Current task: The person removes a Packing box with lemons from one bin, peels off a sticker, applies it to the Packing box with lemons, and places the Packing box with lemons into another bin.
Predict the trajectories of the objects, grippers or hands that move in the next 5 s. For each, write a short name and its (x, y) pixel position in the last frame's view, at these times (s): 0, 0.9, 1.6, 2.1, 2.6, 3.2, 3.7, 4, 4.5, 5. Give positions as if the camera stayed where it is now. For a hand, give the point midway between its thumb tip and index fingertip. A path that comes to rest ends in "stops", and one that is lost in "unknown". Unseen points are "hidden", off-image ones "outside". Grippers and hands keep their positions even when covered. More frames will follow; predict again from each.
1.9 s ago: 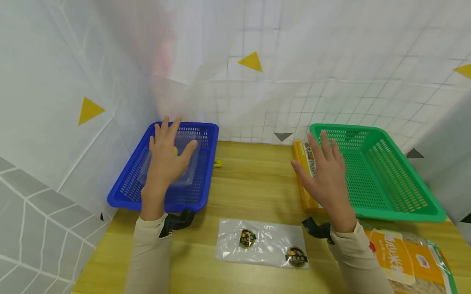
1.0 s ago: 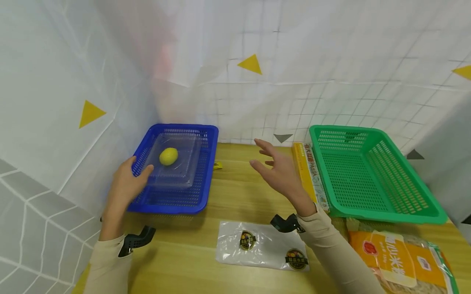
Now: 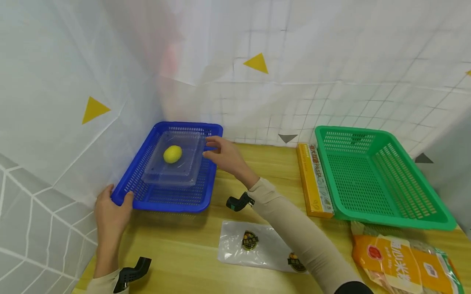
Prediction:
clear plastic box with a lemon: (175, 158) (176, 158) (173, 157) (172, 156) (170, 151) (175, 149) (184, 145) (188, 144) (194, 146) (206, 148)
left hand: (125, 189) (125, 189) (125, 190) (124, 190) (124, 189) (123, 191) (122, 195) (123, 200) (127, 195) (153, 187)
right hand: (209, 146) (199, 152) (193, 157) (196, 155) (194, 150) (202, 146) (212, 144) (218, 144) (226, 146) (237, 151)

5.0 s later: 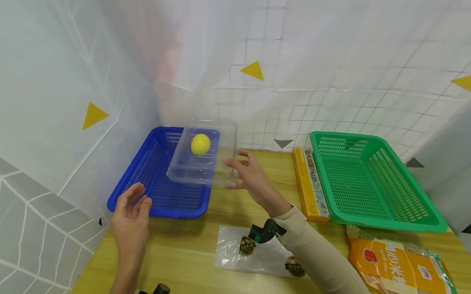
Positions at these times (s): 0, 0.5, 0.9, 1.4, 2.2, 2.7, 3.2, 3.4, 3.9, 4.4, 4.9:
clear plastic box with a lemon: (204, 153) (219, 157) (231, 161) (242, 168) (249, 182) (247, 183) (246, 182) (247, 183) (250, 184) (256, 184) (259, 184)
left hand: (150, 192) (185, 198) (194, 205) (203, 214) (224, 228) (232, 223) (236, 218) (237, 217) (236, 214) (233, 209) (233, 208)
right hand: (234, 155) (251, 160) (261, 164) (271, 176) (273, 194) (268, 196) (284, 164) (283, 161) (287, 168) (294, 178) (300, 186)

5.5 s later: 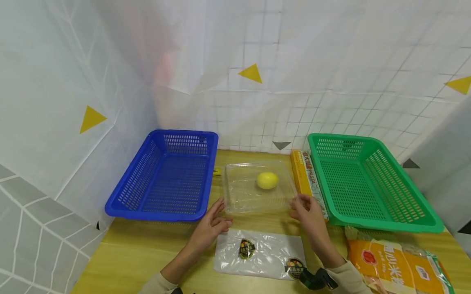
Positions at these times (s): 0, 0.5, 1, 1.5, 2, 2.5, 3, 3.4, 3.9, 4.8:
left hand: (230, 210) (228, 211) (239, 232) (246, 244) (243, 247) stops
right hand: (302, 196) (304, 202) (275, 228) (264, 238) stops

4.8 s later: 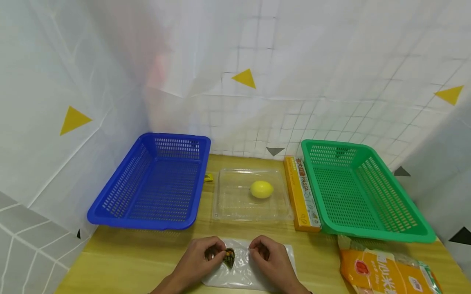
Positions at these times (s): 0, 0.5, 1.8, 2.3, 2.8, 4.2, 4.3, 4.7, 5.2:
round black and gold sticker: (229, 257) (229, 257) (230, 256) (237, 237) (245, 212) (249, 182) stops
left hand: (230, 255) (230, 255) (231, 254) (236, 235) (244, 209) (248, 179) stops
right hand: (255, 250) (255, 250) (255, 251) (252, 237) (256, 213) (260, 182) stops

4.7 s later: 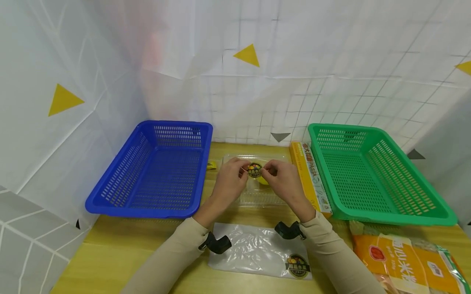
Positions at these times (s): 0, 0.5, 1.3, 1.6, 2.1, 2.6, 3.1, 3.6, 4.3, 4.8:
clear plastic box with a lemon: (255, 181) (255, 181) (255, 181) (255, 181) (255, 181) (255, 181) (257, 183) (266, 182) (279, 195) (293, 191)
round black and gold sticker: (255, 170) (255, 170) (255, 172) (255, 172) (254, 173) (255, 172) (258, 174) (268, 170) (283, 180) (293, 171)
left hand: (254, 168) (254, 170) (254, 175) (255, 176) (251, 181) (251, 175) (231, 176) (228, 173) (246, 179) (253, 181)
right hand: (267, 172) (267, 172) (262, 169) (263, 171) (263, 181) (265, 179) (294, 175) (310, 159) (317, 157) (340, 150)

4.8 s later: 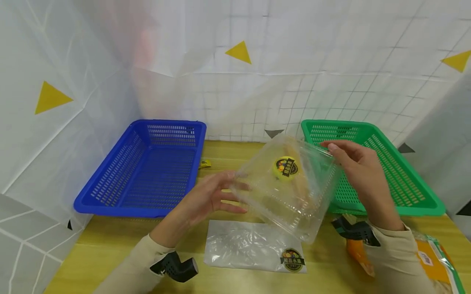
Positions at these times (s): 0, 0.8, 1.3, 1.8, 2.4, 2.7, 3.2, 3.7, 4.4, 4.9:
clear plastic box with a lemon: (286, 185) (292, 152) (311, 147) (328, 150) (337, 153) (342, 153) (352, 157) (361, 161) stops
round black and gold sticker: (286, 167) (294, 137) (310, 131) (328, 136) (339, 141) (343, 140) (353, 145) (357, 153) (357, 153) (361, 152)
left hand: (247, 177) (258, 159) (276, 151) (297, 153) (312, 157) (315, 157) (331, 158) (346, 160) (345, 163) (353, 166)
right hand: (332, 145) (430, 175) (437, 186) stops

